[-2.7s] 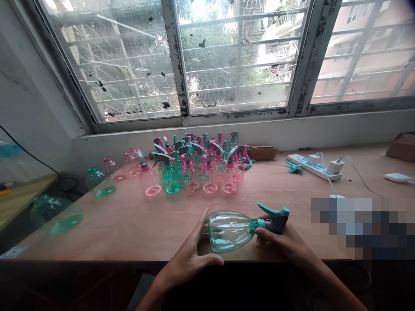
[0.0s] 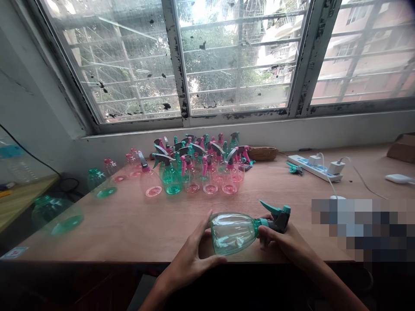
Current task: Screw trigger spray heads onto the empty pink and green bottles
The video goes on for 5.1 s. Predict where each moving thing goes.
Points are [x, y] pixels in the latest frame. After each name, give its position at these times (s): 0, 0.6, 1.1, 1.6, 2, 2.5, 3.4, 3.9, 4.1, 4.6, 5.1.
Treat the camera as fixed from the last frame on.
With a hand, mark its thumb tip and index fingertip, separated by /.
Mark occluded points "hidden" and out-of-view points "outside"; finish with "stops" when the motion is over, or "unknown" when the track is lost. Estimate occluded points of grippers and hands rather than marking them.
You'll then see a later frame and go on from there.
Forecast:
left hand: [223, 259]/[210, 209] [225, 263]/[208, 207] [226, 266]/[209, 208] [224, 264]/[209, 209] [224, 266]/[208, 209] [225, 264]/[213, 212] [222, 257]/[210, 209] [223, 256]/[210, 209] [220, 251]/[207, 207] [224, 263]/[206, 207] [224, 264]/[207, 208]

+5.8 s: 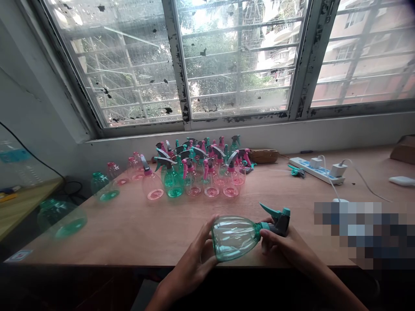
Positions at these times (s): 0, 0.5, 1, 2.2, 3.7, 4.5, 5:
left hand: [221, 260]/[214, 216] [226, 270]/[213, 215] [227, 273]/[216, 216] [225, 262]/[215, 214] [225, 269]/[211, 213] [223, 262]/[214, 214] [226, 271]/[212, 213]

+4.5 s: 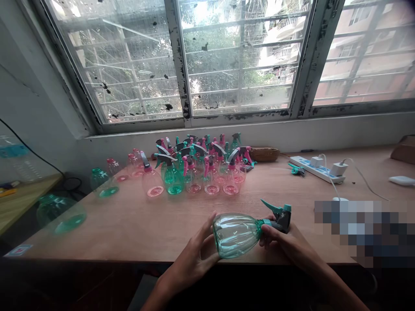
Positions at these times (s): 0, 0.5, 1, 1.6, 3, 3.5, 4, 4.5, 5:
left hand: [223, 259]/[215, 211] [226, 268]/[212, 210] [226, 266]/[213, 210] [223, 257]/[216, 212] [224, 262]/[210, 207] [225, 265]/[212, 210] [227, 266]/[214, 211] [227, 262]/[214, 210] [225, 258]/[214, 210]

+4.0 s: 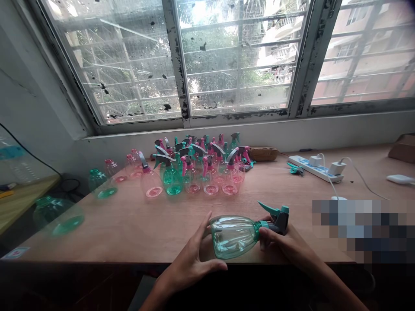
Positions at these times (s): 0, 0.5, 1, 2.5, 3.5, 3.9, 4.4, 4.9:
left hand: [226, 267]/[213, 211] [225, 262]/[212, 210] [224, 259]/[213, 211] [223, 261]/[211, 210] [225, 262]/[212, 210] [223, 259]/[212, 211] stops

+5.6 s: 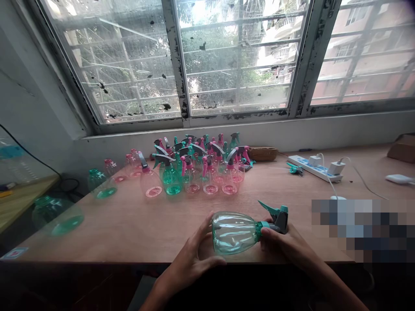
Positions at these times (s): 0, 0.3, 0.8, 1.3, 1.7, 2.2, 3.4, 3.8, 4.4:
green spray bottle with trigger head: [243, 232] [244, 232] [243, 232] [247, 240] [246, 236] [255, 179] [250, 176] stops
empty green plastic bottle: [57, 216] [57, 216] [57, 216] [57, 216] [57, 216] [57, 216] [111, 208] [180, 219] [208, 228]
teal and grey trigger spray head: [294, 168] [294, 168] [294, 168] [294, 168] [294, 168] [294, 168] hidden hidden [280, 220]
left hand: [222, 258]/[210, 210] [219, 255]/[215, 216] [222, 262]/[213, 214] [217, 257]/[216, 222] [224, 258]/[217, 219] [228, 259]/[227, 228] [121, 202]/[102, 189] [186, 226]/[173, 199] [213, 241]/[208, 209]
right hand: [259, 228]/[260, 235] [261, 224]/[262, 232] [262, 225]/[262, 229] [264, 228]/[273, 246] [265, 219]/[272, 242] [250, 165]/[263, 169] unknown

